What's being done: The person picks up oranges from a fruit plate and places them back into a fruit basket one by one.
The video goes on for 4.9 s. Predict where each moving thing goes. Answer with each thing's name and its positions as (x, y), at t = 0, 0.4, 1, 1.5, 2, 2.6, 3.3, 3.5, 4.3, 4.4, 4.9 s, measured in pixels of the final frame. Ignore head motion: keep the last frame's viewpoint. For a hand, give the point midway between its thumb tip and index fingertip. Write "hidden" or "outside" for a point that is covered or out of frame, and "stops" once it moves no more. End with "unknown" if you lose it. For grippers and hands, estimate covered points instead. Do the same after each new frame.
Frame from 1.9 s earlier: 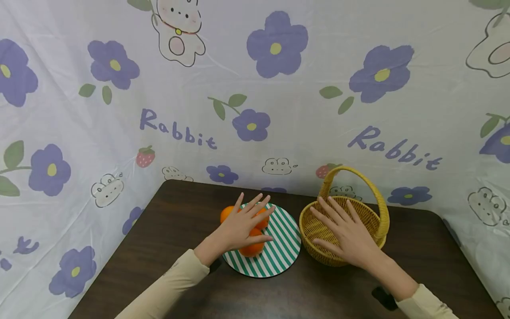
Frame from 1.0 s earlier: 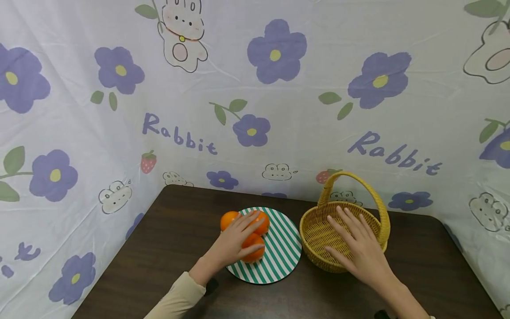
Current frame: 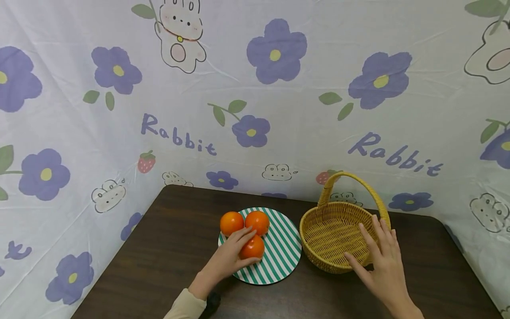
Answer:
orange: (252, 248) (252, 248) (253, 249) (257, 248) (262, 249) (272, 246) (284, 238) (287, 238) (298, 233) (301, 232) (306, 230)
left hand: (261, 238) (260, 240) (261, 241) (265, 241) (270, 240) (279, 237) (289, 231) (292, 230) (303, 225) (305, 225) (309, 222)
right hand: (349, 234) (360, 234) (367, 235) (365, 240) (358, 240) stops

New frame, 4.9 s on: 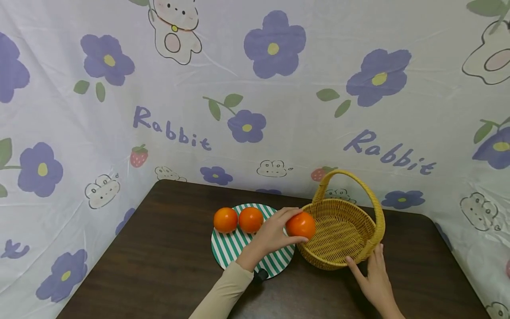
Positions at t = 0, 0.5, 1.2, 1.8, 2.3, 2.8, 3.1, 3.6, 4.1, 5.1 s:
orange: (300, 227) (303, 223) (306, 221) (308, 219) (311, 220) (314, 222) (315, 221) (318, 220) (318, 222) (319, 225)
left hand: (304, 219) (307, 215) (309, 213) (311, 211) (314, 213) stops

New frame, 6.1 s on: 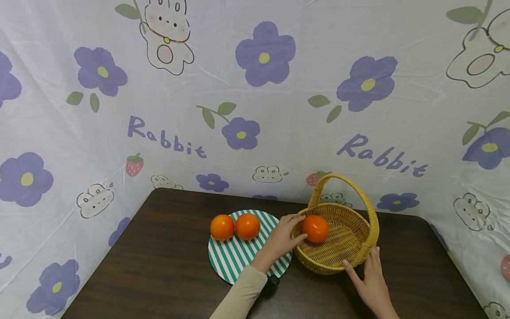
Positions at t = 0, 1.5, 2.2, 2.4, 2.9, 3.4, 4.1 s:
left hand: (306, 220) (292, 220) (281, 217) (277, 216) (268, 215) (262, 214) (260, 215)

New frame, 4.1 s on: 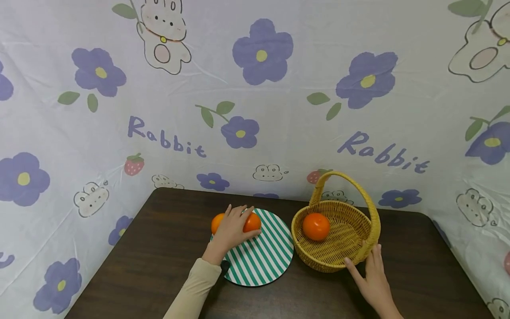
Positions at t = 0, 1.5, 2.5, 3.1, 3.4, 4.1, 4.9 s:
orange: (250, 224) (258, 224) (269, 225) (278, 225) (284, 224) (297, 229) (307, 234)
left hand: (260, 214) (267, 216) (276, 216) (284, 216) (290, 216) (302, 221) (311, 225)

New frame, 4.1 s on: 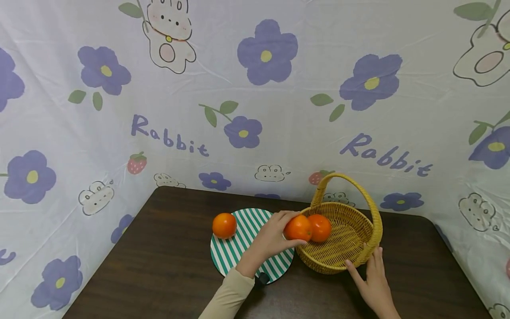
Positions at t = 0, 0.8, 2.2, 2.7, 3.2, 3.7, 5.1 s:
orange: (298, 229) (308, 235) (322, 245) (327, 248) (333, 249) (340, 248) (349, 246)
left hand: (303, 222) (312, 226) (326, 237) (331, 240) (337, 240) (342, 240) (350, 238)

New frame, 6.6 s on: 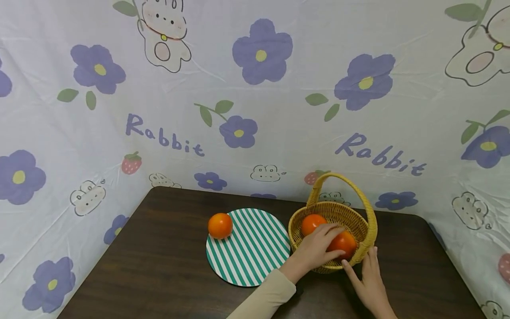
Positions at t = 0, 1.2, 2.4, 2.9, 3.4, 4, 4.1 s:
left hand: (341, 232) (329, 235) (318, 237) (310, 238) (303, 238) (293, 239) (291, 239)

